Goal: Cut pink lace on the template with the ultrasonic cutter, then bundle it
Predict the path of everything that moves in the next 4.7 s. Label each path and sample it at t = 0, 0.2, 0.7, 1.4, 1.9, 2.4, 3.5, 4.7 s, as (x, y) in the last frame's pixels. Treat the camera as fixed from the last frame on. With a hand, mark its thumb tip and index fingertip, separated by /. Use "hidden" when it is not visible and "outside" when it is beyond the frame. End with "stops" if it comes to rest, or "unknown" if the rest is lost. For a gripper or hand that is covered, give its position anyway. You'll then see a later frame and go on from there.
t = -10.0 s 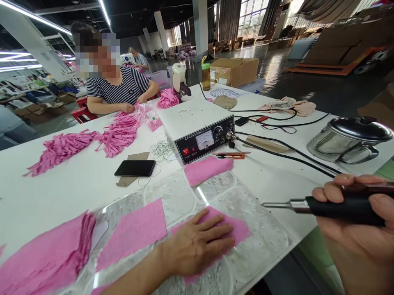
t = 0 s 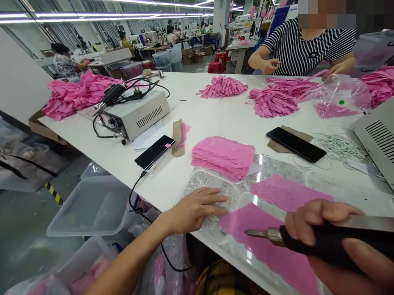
black handheld ultrasonic cutter: hidden (294, 234) (274, 226) (273, 230) (287, 220) (286, 219) (326, 214) (371, 214)
left hand: (205, 209)/(226, 215) (204, 212)/(224, 220) (204, 214)/(223, 223) (205, 213)/(222, 223) (203, 213)/(221, 224) (202, 213)/(220, 223) (201, 215)/(220, 222) (237, 239)/(246, 227)

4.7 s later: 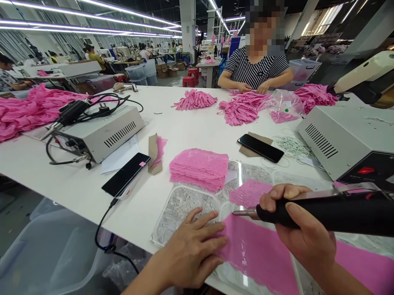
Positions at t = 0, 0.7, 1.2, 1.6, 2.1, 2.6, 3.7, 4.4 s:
black handheld ultrasonic cutter: (320, 213) (314, 213) (306, 217) (299, 218) (299, 228) (294, 228) (392, 230) (382, 226)
left hand: (223, 261)/(230, 244) (206, 264)/(219, 250) (208, 266)/(218, 251) (206, 263)/(218, 250) (207, 263)/(219, 251) (207, 263)/(219, 250) (237, 256)/(247, 238) (236, 259)/(246, 247)
right hand: (284, 201)/(291, 199) (281, 199)/(290, 199) (280, 202)/(286, 203) (273, 207)/(280, 206) (272, 215)/(274, 210) (268, 216)/(269, 211) (323, 210)/(327, 207) (316, 208)/(322, 209)

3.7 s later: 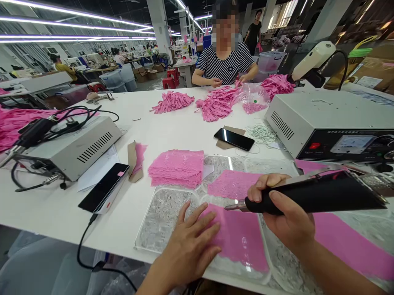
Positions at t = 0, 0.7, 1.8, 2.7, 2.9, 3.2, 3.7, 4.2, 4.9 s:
black handheld ultrasonic cutter: (308, 195) (301, 193) (357, 193) (368, 200) (380, 217) (377, 233) (374, 234) outside outside
left hand: (215, 244)/(222, 226) (214, 248)/(222, 234) (211, 248)/(222, 236) (211, 248)/(221, 237) (209, 250)/(221, 239) (210, 250)/(221, 240) (209, 250)/(221, 241) (228, 248)/(242, 240) (320, 271)/(310, 250)
right hand: (266, 189)/(270, 186) (260, 189)/(267, 188) (310, 188)/(310, 188) (330, 194)/(326, 193) (355, 211)/(342, 207) (358, 223)/(345, 221) (352, 227)/(343, 227) outside (382, 186)/(379, 184)

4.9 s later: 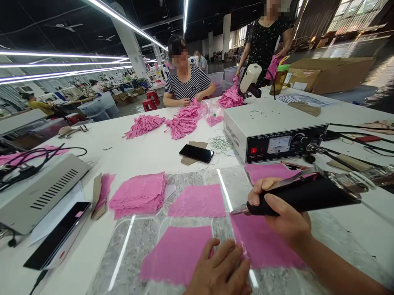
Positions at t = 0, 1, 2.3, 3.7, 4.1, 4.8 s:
black handheld ultrasonic cutter: (299, 195) (303, 200) (306, 211) (331, 199) (383, 195) (358, 199)
left hand: (252, 280)/(249, 259) (252, 281)/(250, 272) (254, 286)/(252, 271) (238, 246)/(238, 235) (240, 248)/(238, 235) (250, 256)/(242, 237)
right hand: (265, 192)/(266, 190) (269, 200)/(269, 197) (273, 215)/(274, 214) (292, 192)/(291, 192) (337, 187)/(339, 187) (316, 192)/(316, 192)

